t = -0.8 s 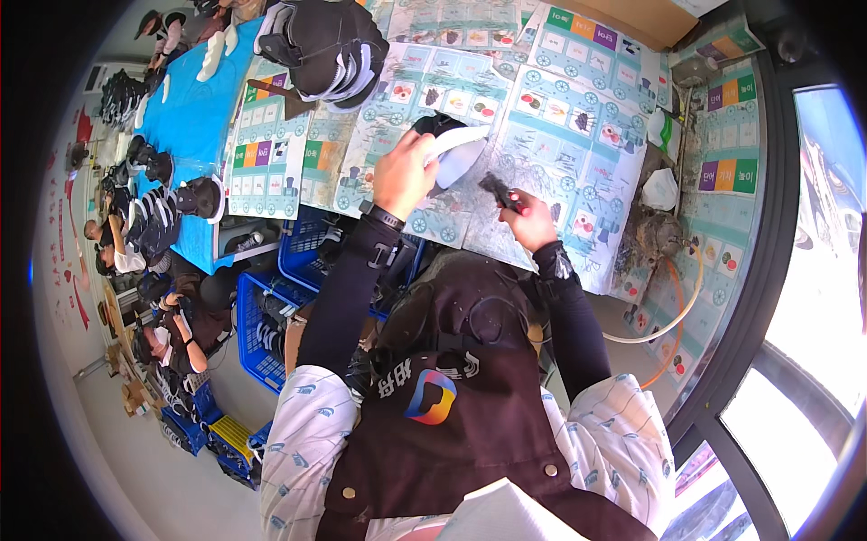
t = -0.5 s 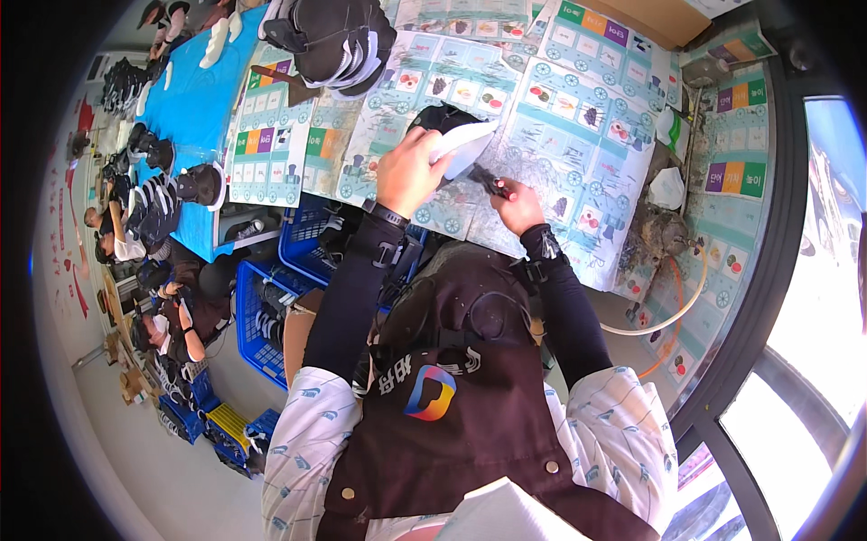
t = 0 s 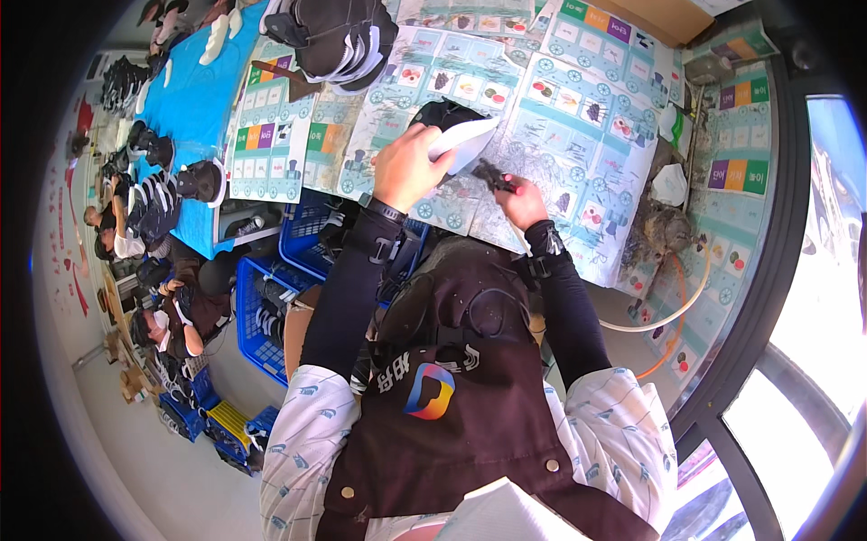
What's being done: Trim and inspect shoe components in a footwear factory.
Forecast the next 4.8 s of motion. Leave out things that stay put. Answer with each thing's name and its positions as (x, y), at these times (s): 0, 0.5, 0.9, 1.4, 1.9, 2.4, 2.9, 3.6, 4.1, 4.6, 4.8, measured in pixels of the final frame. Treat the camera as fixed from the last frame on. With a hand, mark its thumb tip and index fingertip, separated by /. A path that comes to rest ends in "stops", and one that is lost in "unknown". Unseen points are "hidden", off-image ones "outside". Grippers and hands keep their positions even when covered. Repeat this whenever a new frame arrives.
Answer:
black shoe uppers with white lining: (454, 134) (454, 133) (460, 130) (461, 145) (460, 147) (458, 147) (458, 147) (446, 155) (454, 157) (420, 132) (376, 155)
black spray gun with hoses: (494, 177) (502, 174) (529, 177) (496, 182) (499, 179) (488, 197) (494, 196) (516, 208) (562, 228) (581, 197) (590, 202)
left hand: (451, 147)/(437, 142) (450, 149)/(436, 141) (426, 144)/(423, 132) (419, 182)/(406, 177) (413, 185)/(400, 180) (413, 187)/(400, 184) (413, 188)/(400, 183) (385, 163)/(402, 149) (418, 143)/(419, 135) (372, 135)/(355, 103) (343, 153)/(330, 134)
right hand: (498, 189)/(498, 180) (499, 189)/(499, 178) (521, 194)/(517, 183) (505, 191)/(505, 182) (497, 196)/(495, 189) (494, 206)/(491, 199) (501, 206)/(500, 198) (515, 227)/(513, 217) (557, 251)/(554, 232) (583, 221)/(573, 205) (594, 225)/(584, 210)

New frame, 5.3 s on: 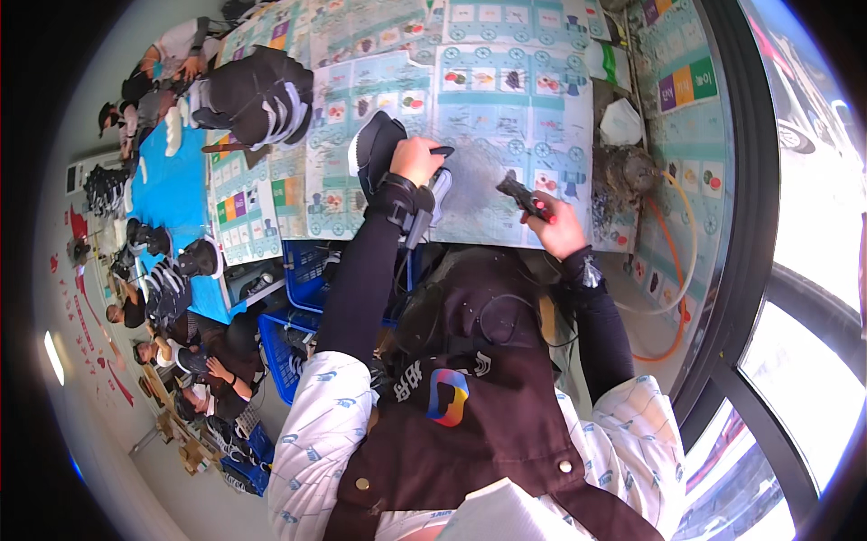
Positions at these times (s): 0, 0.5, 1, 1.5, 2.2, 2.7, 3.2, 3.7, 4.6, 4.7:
black shoe uppers with white lining: (387, 151) (389, 152) (389, 153) (345, 171) (388, 154) (386, 179) (393, 194) (393, 193) (392, 209) (392, 210)
black spray gun with hoses: (524, 197) (470, 200) (473, 214) (507, 194) (474, 185) (474, 190) (468, 207) (469, 206) (547, 186) (547, 186)
left hand: (440, 152)/(437, 144) (446, 151)/(441, 143) (446, 152)/(443, 144) (355, 143)/(352, 135) (436, 154)/(428, 146) (423, 190)/(411, 186) (427, 219)/(415, 211) (427, 218)/(414, 209) (337, 243)/(338, 218) (335, 244)/(337, 219)
right hand: (525, 214)/(526, 201) (481, 214)/(481, 208) (485, 224)/(484, 216) (515, 215)/(508, 203) (485, 195)/(484, 186) (484, 200)/(482, 188) (483, 216)/(478, 210) (483, 213)/(482, 210) (441, 179)/(445, 170) (443, 176)/(444, 168)

